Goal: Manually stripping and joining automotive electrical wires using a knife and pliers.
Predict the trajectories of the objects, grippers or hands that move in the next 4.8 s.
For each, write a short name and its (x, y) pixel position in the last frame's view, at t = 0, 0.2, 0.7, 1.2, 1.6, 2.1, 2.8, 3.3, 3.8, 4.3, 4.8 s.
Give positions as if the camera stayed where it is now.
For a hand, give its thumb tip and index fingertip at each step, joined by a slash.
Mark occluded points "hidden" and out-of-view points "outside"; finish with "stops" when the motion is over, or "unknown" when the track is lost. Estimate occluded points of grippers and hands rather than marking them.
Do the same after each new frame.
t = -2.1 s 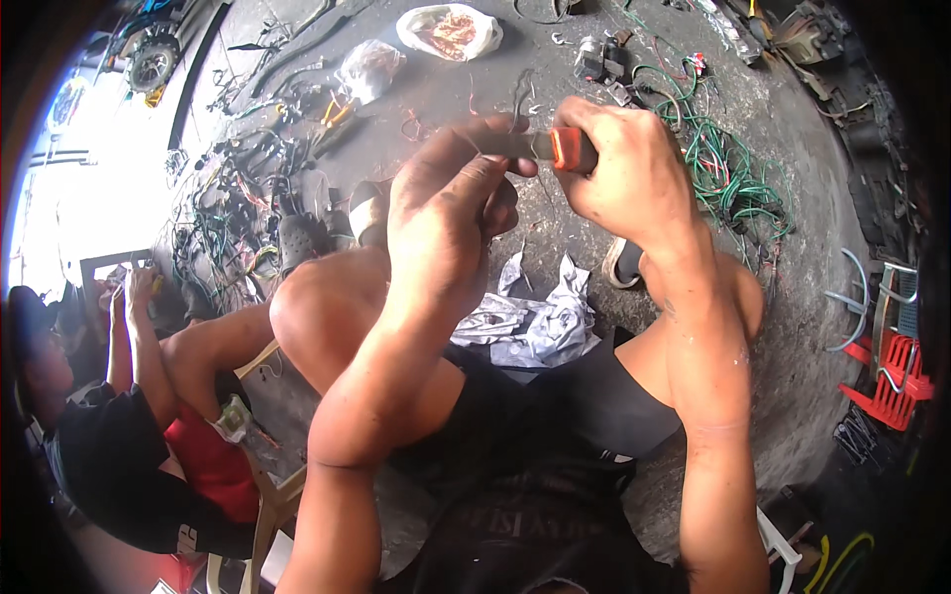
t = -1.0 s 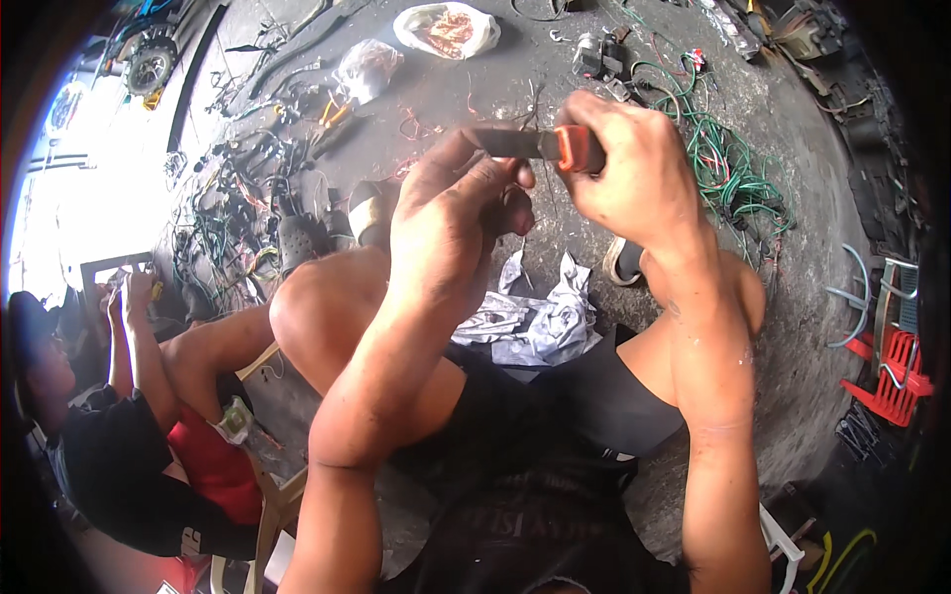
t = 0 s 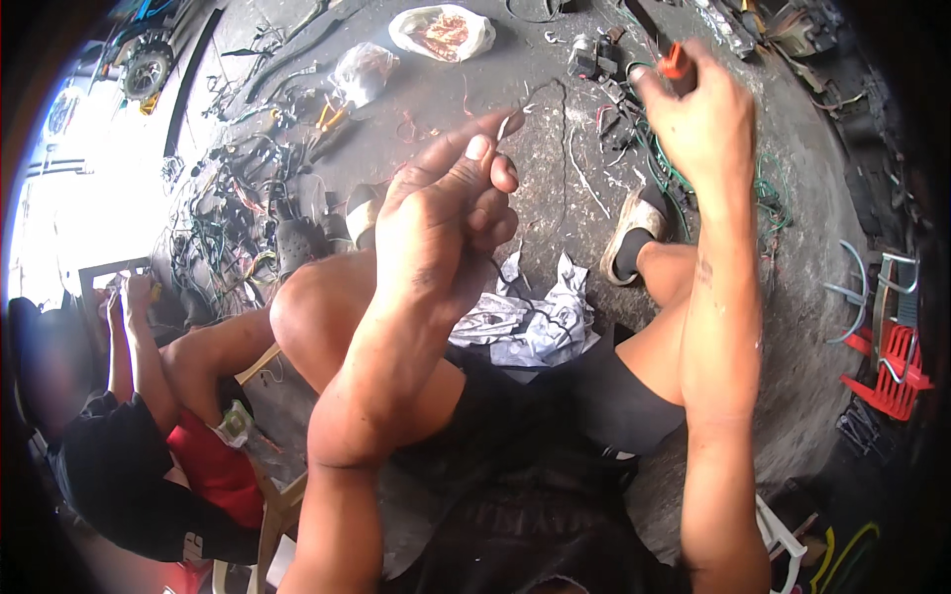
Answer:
orange and black utility knife: (673, 64) (607, 112) (671, 84) (568, 141) (571, 145) (604, 102) (557, 148) (592, 112) (557, 136) (606, 87) (562, 150)
thin black electrical wire: (495, 143) (517, 148) (563, 179) (528, 153) (528, 154) (512, 147) (518, 157) (510, 146) (511, 143) (500, 144) (500, 158)
left hand: (481, 143)/(506, 119) (501, 143)/(524, 125) (566, 181)/(591, 174) (526, 156)/(542, 152) (518, 158)/(532, 159) (504, 152)/(522, 128) (508, 149)/(530, 142) (500, 146)/(514, 123) (503, 137)/(520, 128) (496, 142)/(511, 119) (492, 141)/(511, 119)
right hand: (651, 66)/(663, 53) (546, 112)/(574, 140) (615, 51)/(618, 70) (585, 151)/(581, 136) (585, 155)/(584, 138) (615, 115)/(608, 93) (571, 157)/(558, 126) (609, 107)/(612, 93) (567, 135)/(569, 120) (607, 92)/(615, 76) (567, 145)/(572, 129)

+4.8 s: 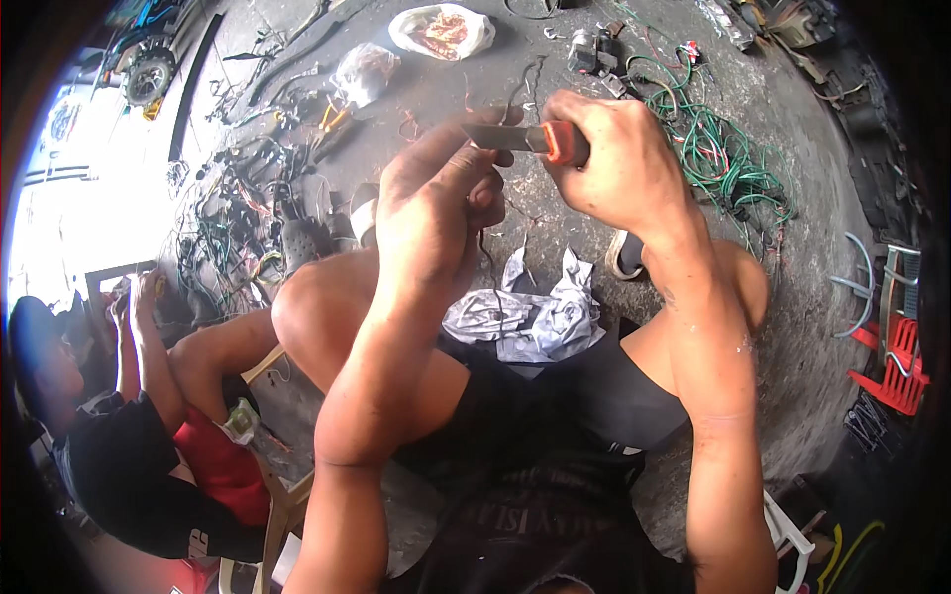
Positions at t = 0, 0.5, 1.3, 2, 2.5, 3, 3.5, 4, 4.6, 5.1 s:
orange and black utility knife: (556, 143) (553, 134) (588, 115) (548, 135) (566, 112) (605, 104) (559, 127) (670, 63) (553, 127) (553, 127)
thin black electrical wire: (493, 151) (509, 145) (478, 132) (501, 151) (499, 143) (490, 136) (499, 143) (477, 140) (499, 147) (501, 147)
left hand: (484, 135)/(503, 113) (503, 140)/(515, 144) (470, 131)/(493, 121) (485, 140)/(501, 106) (479, 137)/(495, 113) (470, 133)/(497, 100) (483, 137)/(505, 117) (465, 144)/(492, 95) (485, 137)/(501, 123) (491, 135)/(504, 130)
right hand: (560, 138)/(564, 122) (560, 141)/(564, 126) (573, 123)/(595, 107) (567, 139)/(560, 104) (580, 106)/(585, 81) (574, 109)/(592, 95) (555, 132)/(574, 120) (634, 68)/(664, 69) (562, 129)/(560, 101) (563, 132)/(546, 112)

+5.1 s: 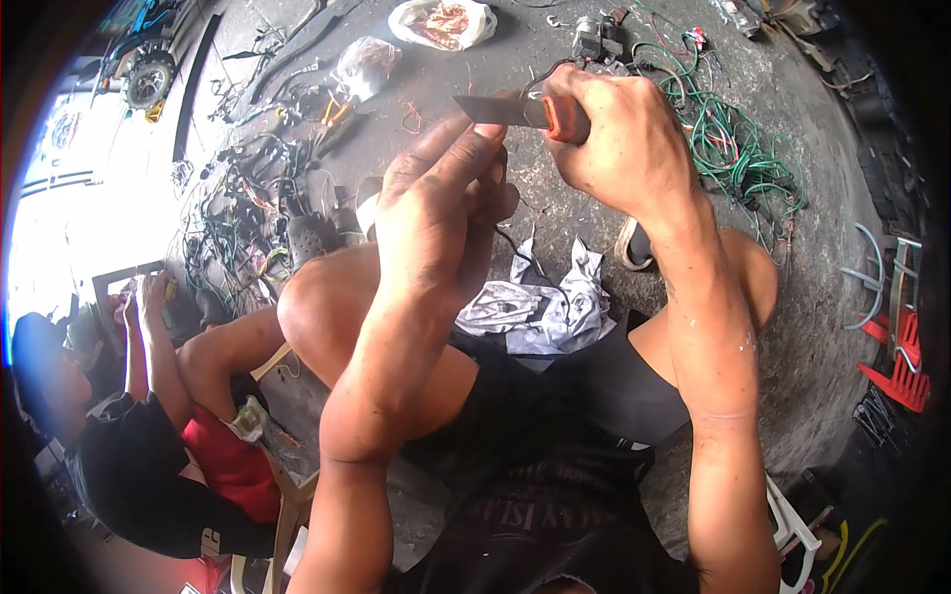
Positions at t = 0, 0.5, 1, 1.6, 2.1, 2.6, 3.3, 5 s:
orange and black utility knife: (556, 116) (609, 59) (554, 118) (605, 62) (620, 82) (681, 60) (561, 125) (562, 120)
thin black electrical wire: (501, 137) (505, 125) (491, 128) (495, 120) (512, 119) (548, 153) (518, 136) (511, 138)
left hand: (490, 124)/(504, 119) (483, 121)/(506, 106) (474, 116)/(499, 95) (481, 120)/(505, 101) (495, 114)/(521, 105) (539, 151)/(571, 147) (510, 137)/(529, 117) (502, 135)/(528, 113)
right hand: (566, 120)/(548, 100) (604, 66)/(615, 56) (547, 123)/(554, 99) (596, 68)/(611, 58) (550, 82)/(566, 97) (629, 25)/(619, 30) (579, 122)/(571, 107) (575, 124)/(569, 95)

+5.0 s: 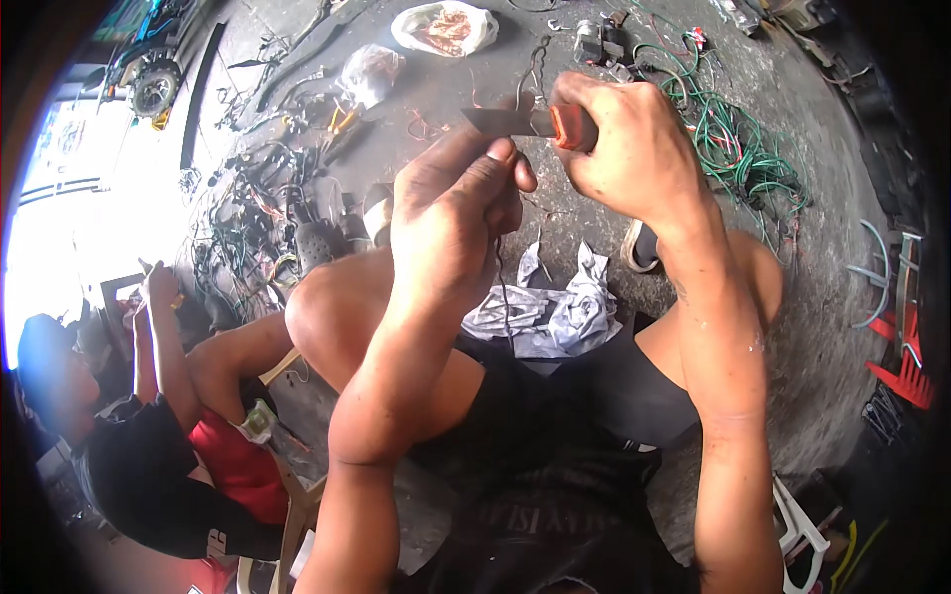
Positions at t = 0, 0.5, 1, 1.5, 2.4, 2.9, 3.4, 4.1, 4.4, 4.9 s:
orange and black utility knife: (562, 125) (567, 123) (582, 119) (570, 127) (555, 119) (551, 113) (589, 111) (629, 75) (604, 83) (601, 93)
thin black electrical wire: (511, 144) (514, 146) (510, 143) (520, 148) (496, 136) (503, 136) (483, 135) (506, 133) (513, 125) (527, 133)
left hand: (502, 141)/(527, 119) (508, 148)/(525, 112) (494, 146)/(509, 111) (510, 150)/(530, 113) (484, 123)/(502, 107) (492, 122)/(512, 121) (468, 131)/(490, 99) (497, 126)/(506, 99) (506, 125)/(518, 106) (512, 133)/(531, 122)
right hand: (575, 128)/(568, 100) (582, 115)/(580, 98) (576, 123)/(585, 103) (575, 135)/(577, 114) (554, 120)/(561, 95) (560, 110)/(565, 87) (582, 120)/(584, 103) (592, 85)/(604, 64) (538, 103)/(537, 83) (545, 89)/(552, 116)

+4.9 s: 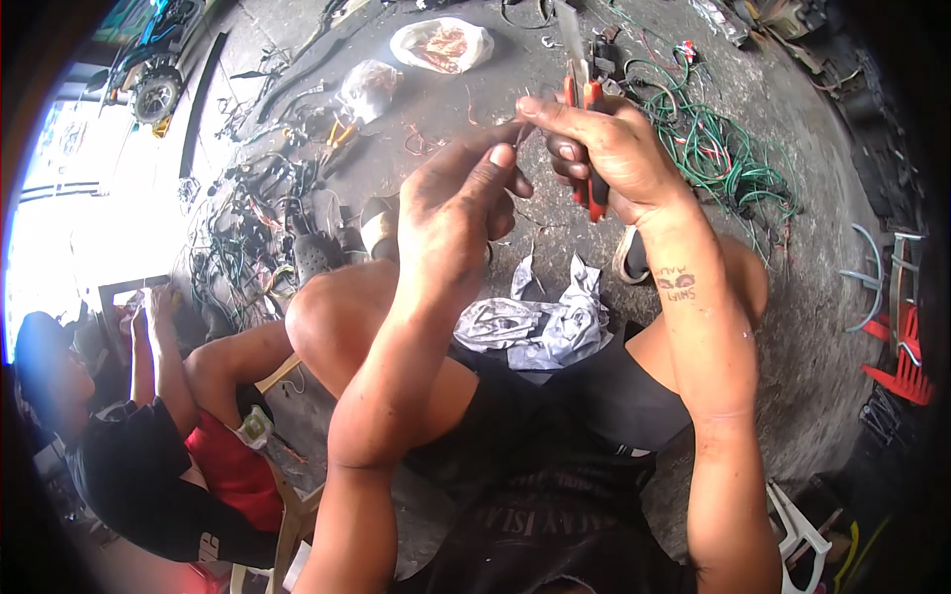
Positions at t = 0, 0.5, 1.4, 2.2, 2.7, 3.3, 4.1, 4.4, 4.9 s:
orange and black utility knife: (584, 107) (582, 96) (544, 132) (566, 136) (558, 131) (655, 51) (557, 120) (619, 58) (587, 104)
thin black electrical wire: (514, 147) (505, 153) (493, 152) (488, 143) (496, 148) (493, 148) (501, 150) (493, 154) (508, 152)
left hand: (501, 147)/(519, 136) (500, 154)/(525, 141) (486, 150)/(504, 153) (479, 141)/(505, 120) (488, 141)/(501, 158) (484, 136)/(510, 130) (488, 145)/(516, 123) (488, 157)/(510, 110) (498, 147)/(519, 123)
right hand: (531, 105)/(538, 130) (537, 92)/(546, 118) (564, 126)/(566, 117) (573, 146)/(567, 131) (574, 136)/(569, 114) (643, 58)/(660, 49) (561, 123)/(560, 96) (604, 65)/(622, 50) (523, 110)/(529, 124)

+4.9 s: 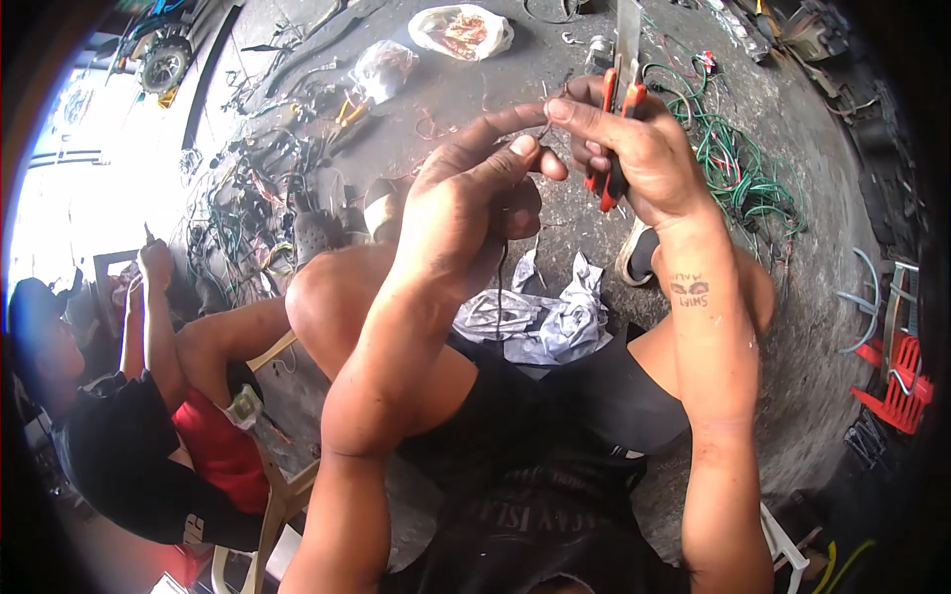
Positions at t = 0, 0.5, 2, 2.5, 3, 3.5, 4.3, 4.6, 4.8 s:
orange and black utility knife: (620, 104) (580, 119) (577, 107) (563, 129) (567, 125) (609, 92) (560, 113) (562, 115) (647, 60)
thin black electrical wire: (536, 143) (517, 135) (518, 134) (528, 140) (528, 136) (515, 120) (506, 123) (516, 126) (521, 131)
left hand: (529, 136)/(549, 115) (518, 134)/(537, 116) (515, 132)/(539, 113) (519, 134)/(536, 112) (518, 131)/(537, 106) (508, 113)/(523, 85) (497, 110)/(516, 111) (508, 119)/(526, 116) (512, 121)/(538, 110)
right hand: (557, 102)/(559, 117) (569, 126)/(581, 115) (595, 101)/(597, 86) (563, 134)/(573, 115) (574, 131)/(580, 115) (625, 92)/(630, 78) (562, 116)/(566, 94) (568, 117)/(567, 91) (638, 70)/(656, 59)

